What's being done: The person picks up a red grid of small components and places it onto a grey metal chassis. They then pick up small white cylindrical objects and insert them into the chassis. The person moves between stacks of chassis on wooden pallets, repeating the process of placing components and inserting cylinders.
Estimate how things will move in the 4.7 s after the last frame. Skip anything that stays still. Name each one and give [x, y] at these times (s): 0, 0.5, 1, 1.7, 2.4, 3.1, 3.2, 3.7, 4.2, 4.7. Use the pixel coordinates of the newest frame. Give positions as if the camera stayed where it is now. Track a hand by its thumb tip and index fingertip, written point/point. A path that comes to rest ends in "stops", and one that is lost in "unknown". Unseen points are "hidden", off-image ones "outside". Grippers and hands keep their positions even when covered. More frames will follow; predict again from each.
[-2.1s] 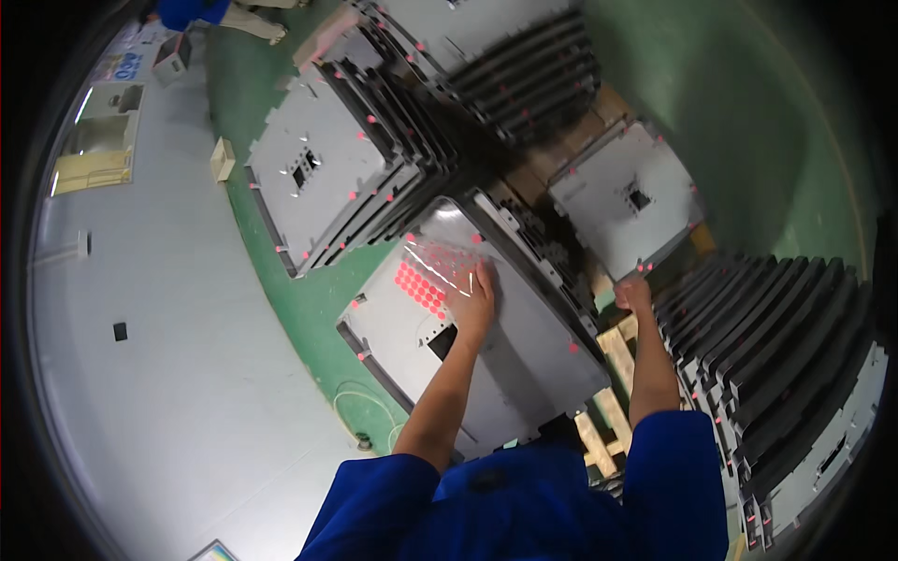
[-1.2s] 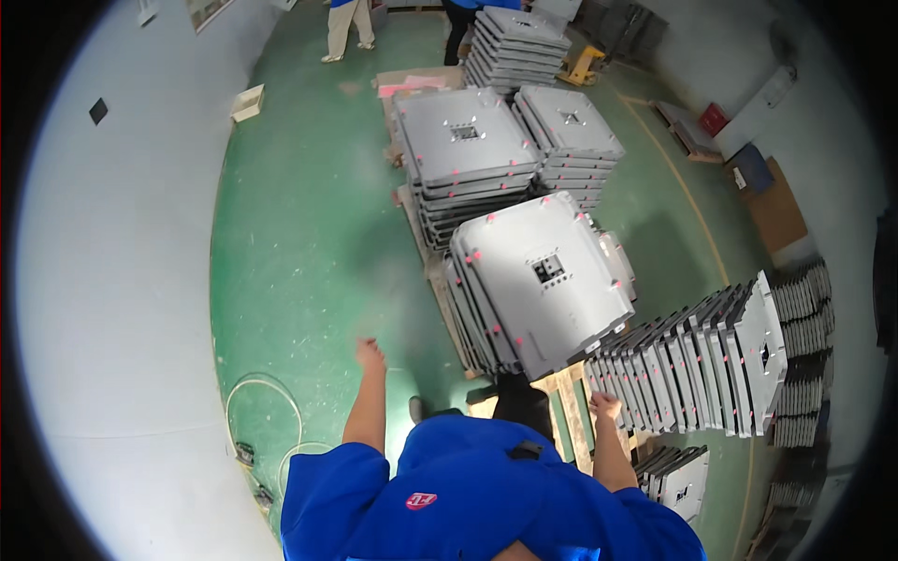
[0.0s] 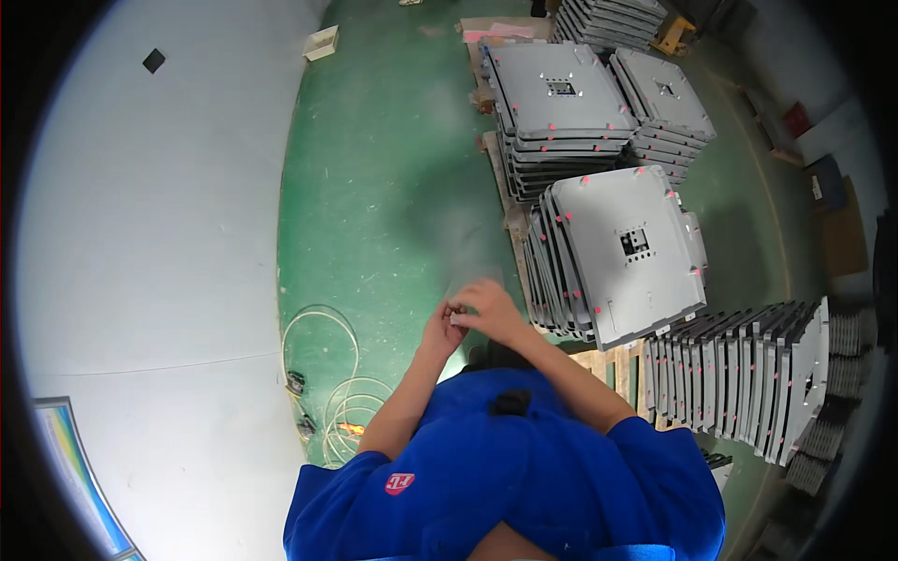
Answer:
clear sheet of red dot stickers: [474, 280] [463, 235] [422, 196] [379, 143] [380, 149] [386, 155] [389, 154] [373, 168] [369, 172] [376, 175]
handful of small white cylinders: [453, 317] [444, 249] [409, 217] [375, 160] [385, 159] [392, 162] [393, 162] [394, 166] [392, 171] [394, 174]
grey metal chassis panel: [560, 88] [560, 88] [560, 88] [557, 87] [549, 66] stops
left hand: [443, 299]/[454, 302] [435, 233]/[443, 239] [400, 204]/[409, 209] [368, 155]/[375, 153] [378, 158]/[384, 154] [385, 162]/[391, 158] [386, 162]/[393, 158] [388, 166]/[394, 162] [384, 172]/[391, 167] [386, 175]/[392, 170]
right hand: [462, 317]/[461, 302] [504, 202]/[507, 198] [514, 124]/[522, 118] [513, 132]/[513, 124] [530, 84]/[519, 84] [532, 76]/[520, 78] [534, 75]/[521, 76] [540, 71]/[528, 73] stops

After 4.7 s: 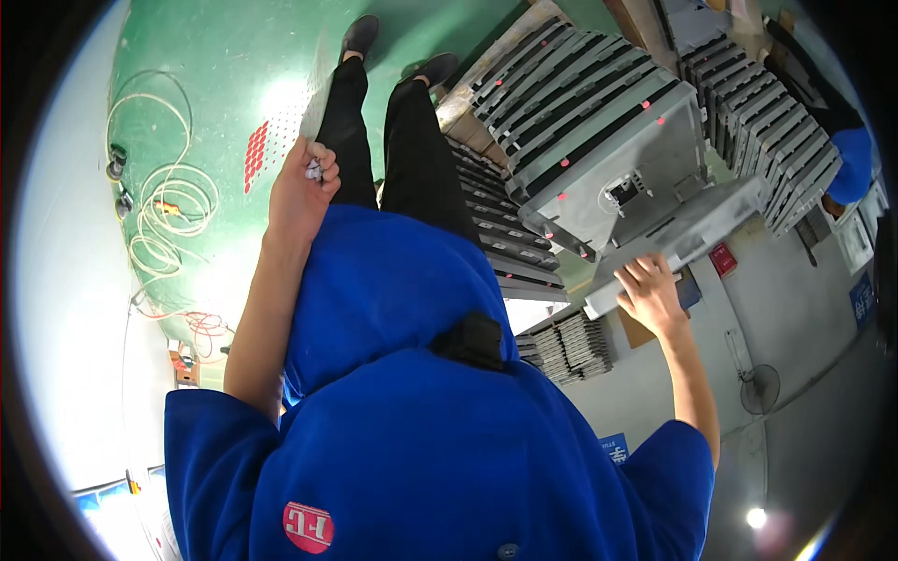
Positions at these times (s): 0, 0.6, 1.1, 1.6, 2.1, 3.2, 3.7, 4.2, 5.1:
clear sheet of red dot stickers: [281, 130] [307, 113] [266, 88] [254, 49] [232, 48] [527, 37] [694, 173] outside outside
handful of small white cylinders: [314, 170] [312, 169] [318, 146] [324, 102] [311, 99] [527, 149] hidden hidden [522, 154]
grey metal chassis panel: [673, 238] [653, 229] [667, 240] [650, 230] stops
left hand: [302, 139]/[317, 157] [301, 136]/[317, 154] [306, 111]/[323, 132] [309, 62]/[331, 88] [294, 53]/[317, 79] [550, 91]/[558, 138] [656, 277]/[655, 247] [621, 132]/[617, 98] [311, 13]/[312, 28]
right hand: [623, 291]/[623, 274] [569, 201]/[571, 199] [630, 198]/[656, 194] [607, 196]/[618, 197] [602, 203]/[605, 203] [641, 179]/[641, 176] [634, 165]/[630, 146] [574, 138]/[561, 116] [547, 130]/[537, 109]

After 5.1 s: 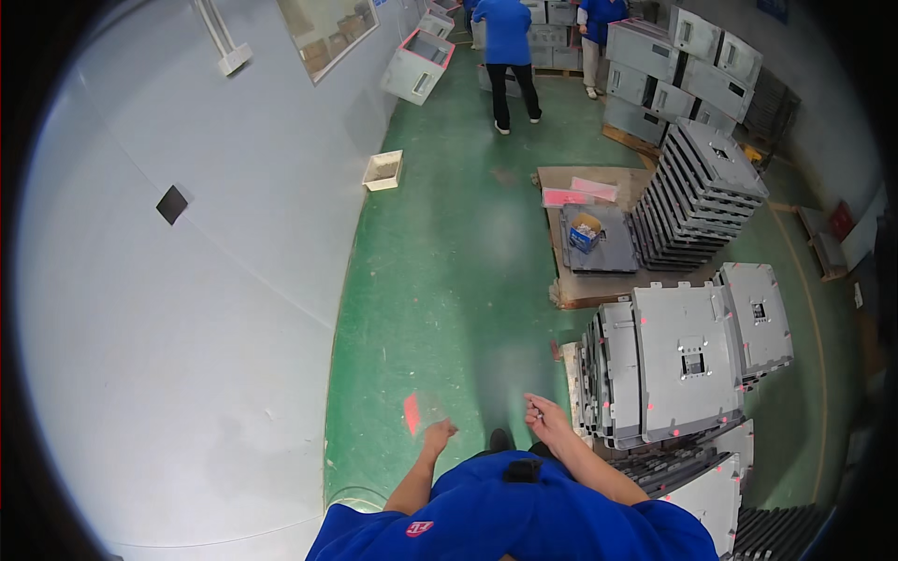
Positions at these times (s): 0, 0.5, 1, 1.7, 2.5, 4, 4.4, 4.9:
clear sheet of red dot stickers: [421, 407] [392, 435] [446, 411] [463, 408] [471, 396] [547, 242] [583, 221] [589, 206]
handful of small white cylinders: [539, 414] hidden hidden hidden hidden [557, 259] [578, 232] [577, 226]
left hand: [448, 423]/[453, 431] [418, 464]/[418, 464] [464, 429]/[466, 435] [469, 440]/[466, 454] [455, 412]/[449, 427] [543, 252]/[539, 267] [571, 226]/[560, 232] [583, 209]/[567, 212]
right hand: [535, 399]/[527, 397] [540, 407]/[534, 403] [581, 410]/[577, 423] [614, 430]/[608, 438] [580, 401]/[576, 409] [546, 255]/[547, 259] [565, 224]/[567, 229] [589, 220]/[577, 223]

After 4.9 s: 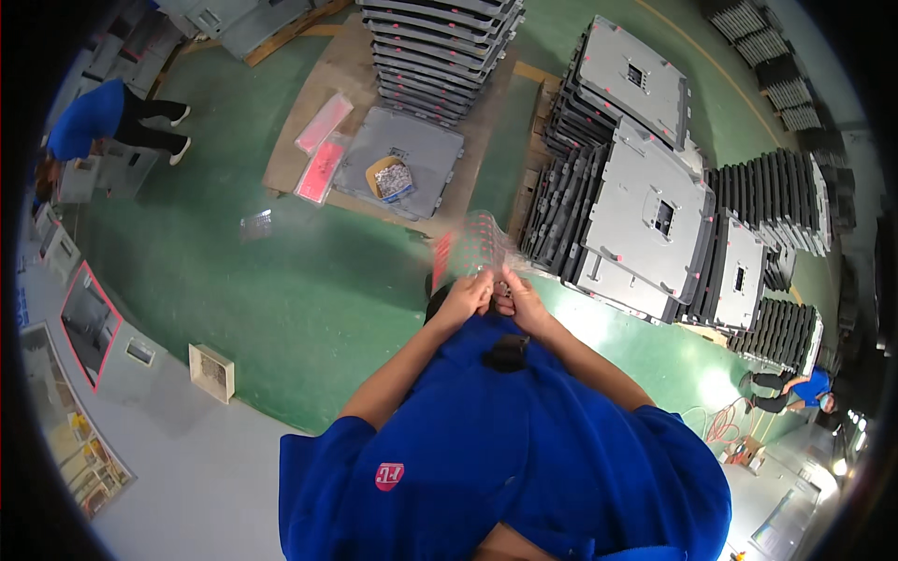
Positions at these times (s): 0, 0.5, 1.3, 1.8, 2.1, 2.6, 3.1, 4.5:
clear sheet of red dot stickers: [474, 247] [531, 258] [524, 273] [538, 259] [569, 251] [483, 291] hidden [363, 456]
left hand: [487, 271]/[480, 297] [482, 280]/[474, 288] [372, 335]/[368, 338] [394, 303]/[395, 303] [395, 360]/[393, 360] [461, 419]/[461, 422] [451, 444]/[453, 440] [507, 423]/[509, 421]
right hand: [505, 270]/[487, 277] [541, 276]/[528, 280] [534, 289]/[529, 296] [546, 285]/[539, 302] [557, 270]/[560, 285] [490, 271]/[505, 274] [430, 296]/[443, 291] [355, 455]/[353, 445]

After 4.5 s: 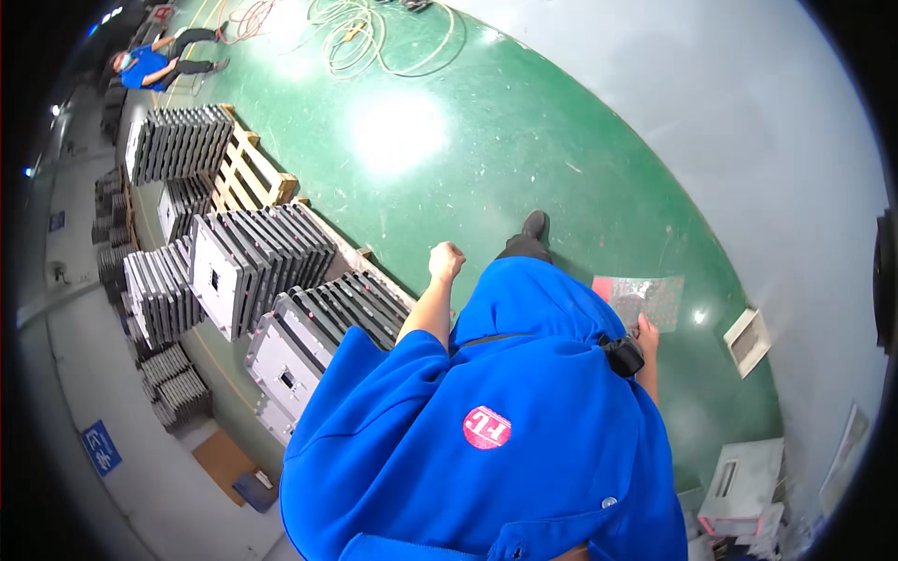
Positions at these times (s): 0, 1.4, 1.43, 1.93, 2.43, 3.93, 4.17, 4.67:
clear sheet of red dot stickers: [638, 302] [446, 3] [437, 6] [449, 51] [472, 26] [302, 83] [323, 80] [276, 122]
handful of small white cylinders: hidden hidden hidden [366, 106] hidden hidden hidden [219, 306]
left hand: [462, 257]/[460, 255] [396, 157]/[395, 158] [393, 162]/[392, 162] [366, 105]/[365, 106] [438, 80]/[439, 79] [395, 200]/[398, 199] [364, 220]/[367, 220] [221, 308]/[222, 309]
right hand: [641, 314]/[634, 326] outside outside [461, 25]/[468, 23] [477, 21]/[476, 15] [305, 79]/[315, 68] [323, 74]/[330, 63] [271, 119]/[275, 107]

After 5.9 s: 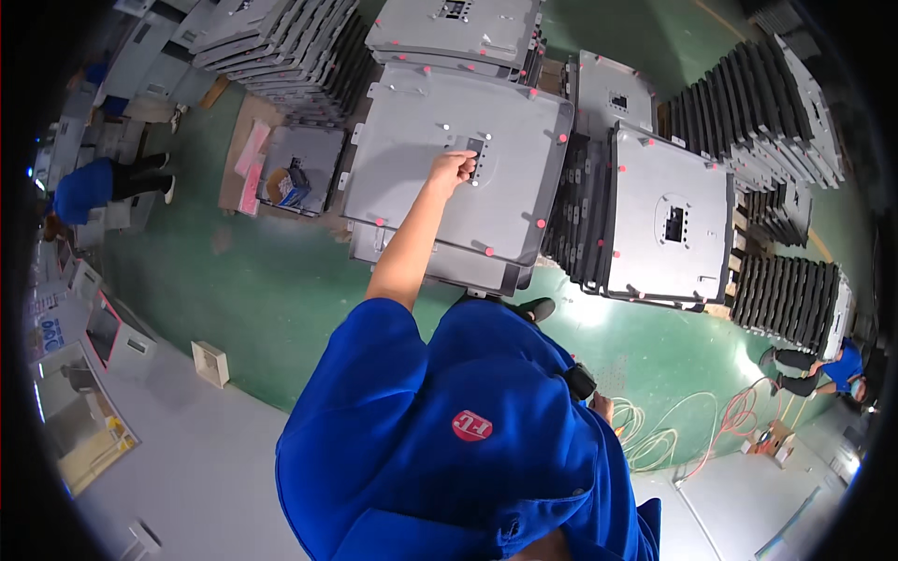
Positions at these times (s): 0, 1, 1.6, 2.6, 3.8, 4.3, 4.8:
clear sheet of red dot stickers: [593, 374] [566, 397] [570, 395] [637, 422] [724, 398] hidden hidden
grey metal chassis panel: [469, 158] [468, 162] [518, 166] [818, 330] [843, 334] [836, 322] [852, 353]
left hand: [466, 157]/[474, 156] [491, 164]/[479, 160] [528, 158]/[512, 155] [802, 321]/[803, 317] [831, 336]/[833, 327] [830, 325]/[829, 318] [826, 337]/[826, 335]
right hand: [592, 393]/[590, 406] [562, 415]/[552, 424] [573, 415]/[567, 419] [637, 436]/[628, 439] [719, 413]/[715, 416] [716, 408]/[713, 413] [740, 381]/[739, 385]

